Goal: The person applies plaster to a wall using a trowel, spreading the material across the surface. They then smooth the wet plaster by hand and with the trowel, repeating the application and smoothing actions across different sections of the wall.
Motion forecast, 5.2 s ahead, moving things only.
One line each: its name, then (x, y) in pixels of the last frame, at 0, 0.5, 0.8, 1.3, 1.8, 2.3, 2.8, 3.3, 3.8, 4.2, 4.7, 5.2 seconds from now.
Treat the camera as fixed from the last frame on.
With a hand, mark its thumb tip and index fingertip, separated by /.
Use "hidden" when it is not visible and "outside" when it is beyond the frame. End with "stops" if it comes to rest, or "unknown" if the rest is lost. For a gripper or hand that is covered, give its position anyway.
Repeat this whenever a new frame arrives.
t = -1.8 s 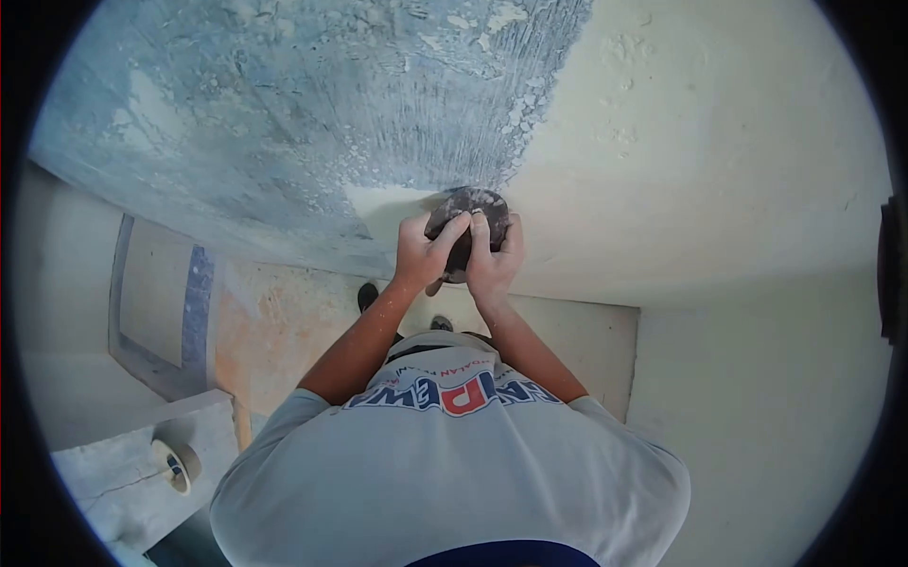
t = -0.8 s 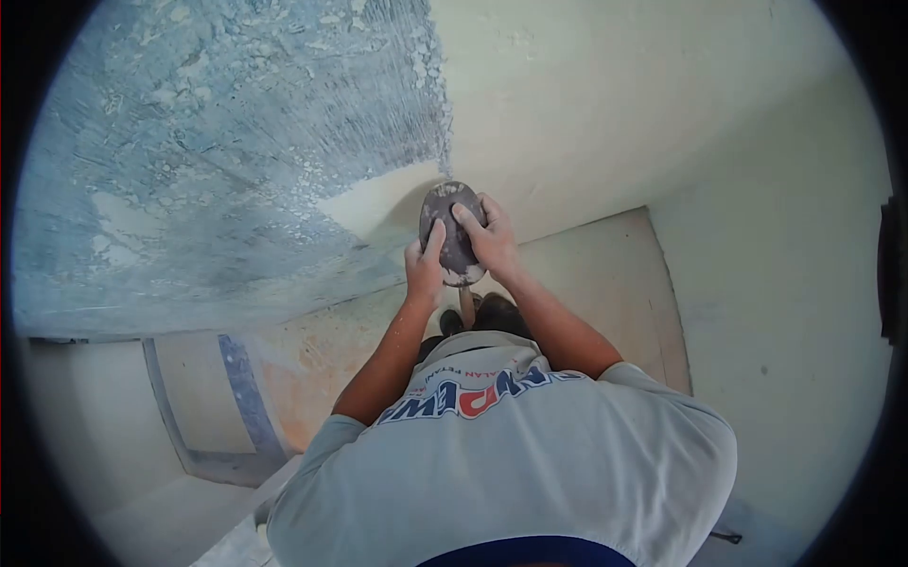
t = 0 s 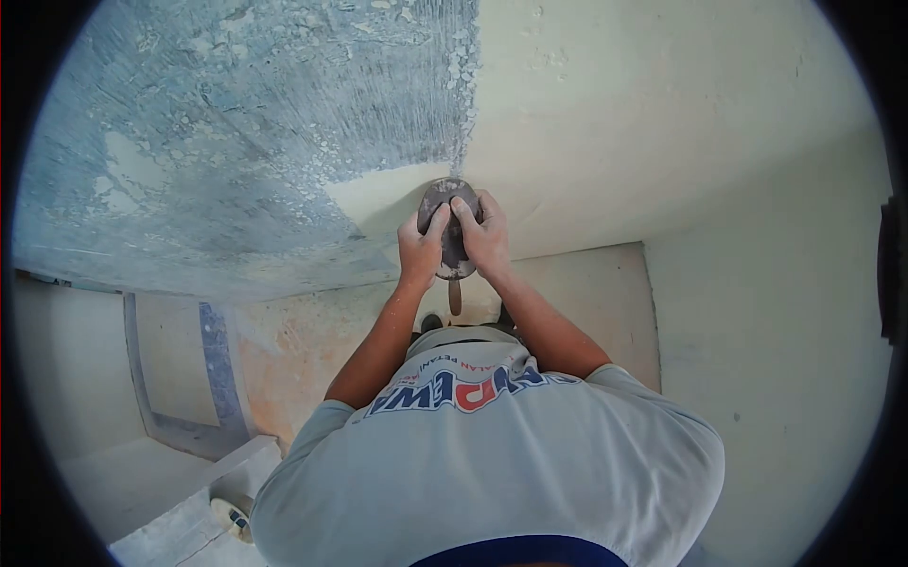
dark oval trowel with wooden handle: (451, 230) (448, 227) (448, 223) (447, 212) (446, 212) (448, 218) (454, 220) (459, 186) (449, 225) (444, 224) stops
left hand: (444, 208)/(446, 209) (443, 205)/(444, 205) (441, 204)/(442, 205) (441, 193)/(439, 194) (440, 192)/(439, 194) (442, 194)/(440, 198) (449, 196)/(445, 199) (453, 166)/(450, 169) (442, 217)/(444, 222) (434, 210)/(438, 215) (431, 202)/(434, 208) (430, 207)/(430, 213)
right hand: (458, 201)/(460, 204) (456, 201)/(457, 203) (455, 197)/(458, 199) (456, 186)/(460, 190) (457, 185)/(460, 190) (456, 189)/(460, 194) (462, 192)/(465, 195) (472, 157)/(476, 157) (457, 200)/(459, 204) (452, 198)/(456, 202) stops

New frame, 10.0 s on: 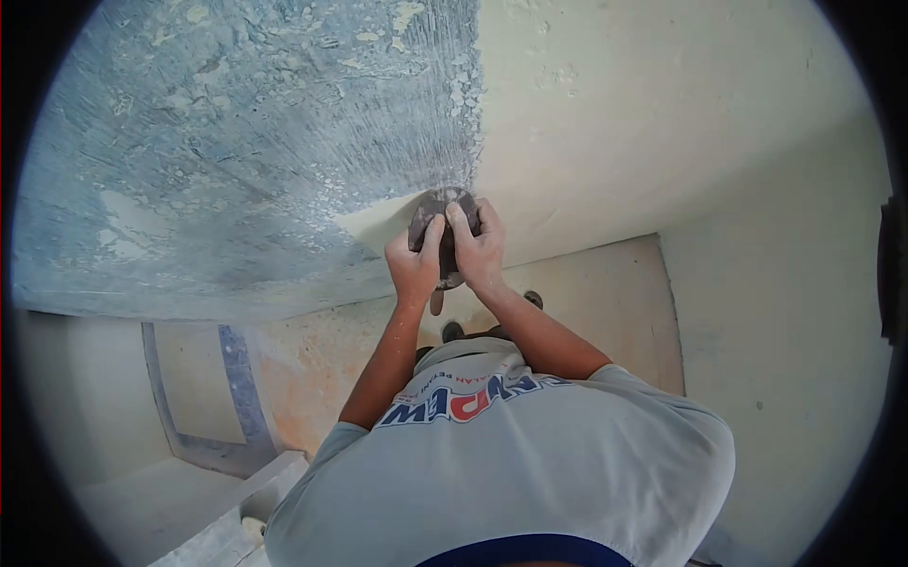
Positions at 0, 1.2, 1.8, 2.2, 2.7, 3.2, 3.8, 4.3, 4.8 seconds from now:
dark oval trowel with wooden handle: (445, 237) (450, 260) (445, 251) (444, 249) (444, 249) (443, 247) (444, 254) (440, 247) (445, 256)
left hand: (437, 223)/(435, 228) (435, 248)/(447, 246) (438, 242)/(441, 241) (436, 240)/(437, 238) (435, 242)/(437, 240) (434, 239)/(436, 238) (434, 243)/(437, 242) (429, 234)/(433, 233) (435, 245)/(438, 244)
right hand: (453, 209)/(459, 219) (455, 247)/(457, 236) (451, 234)/(455, 225) (451, 231)/(455, 224) (450, 233)/(454, 230) (448, 229)/(453, 227) (451, 235)/(456, 233) (446, 226)/(450, 224) (451, 237)/(456, 238)

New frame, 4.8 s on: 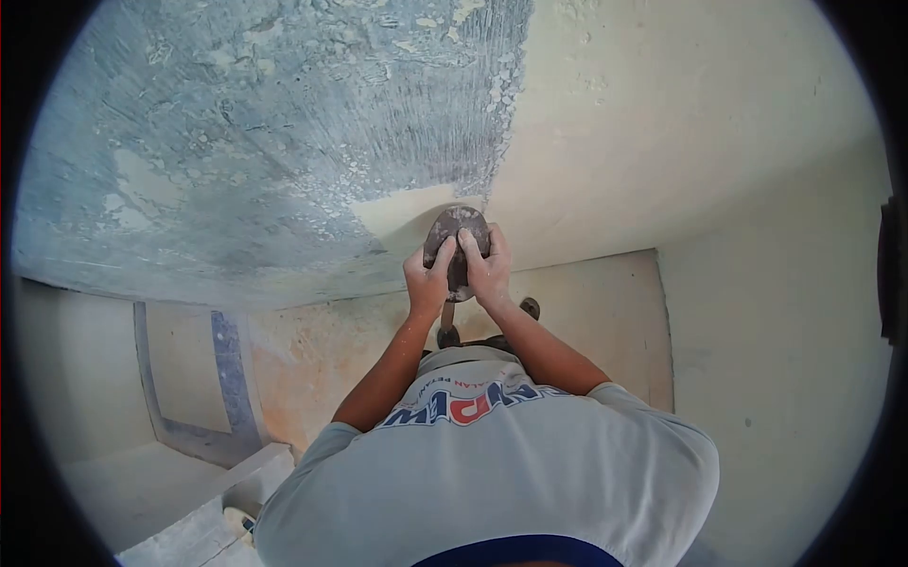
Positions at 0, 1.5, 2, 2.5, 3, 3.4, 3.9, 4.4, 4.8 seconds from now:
dark oval trowel with wooden handle: (457, 252) (449, 244) (455, 262) (452, 234) (450, 240) stops
left hand: (448, 241)/(451, 240) (443, 230)/(445, 228) (447, 246)/(449, 247) (444, 218)/(445, 216) (439, 224)/(442, 224) (439, 232)/(442, 233) stops
right hand: (464, 233)/(469, 235) (460, 223)/(463, 220) (466, 245)/(467, 246) (463, 220)/(466, 212) (463, 219)/(466, 218) stops

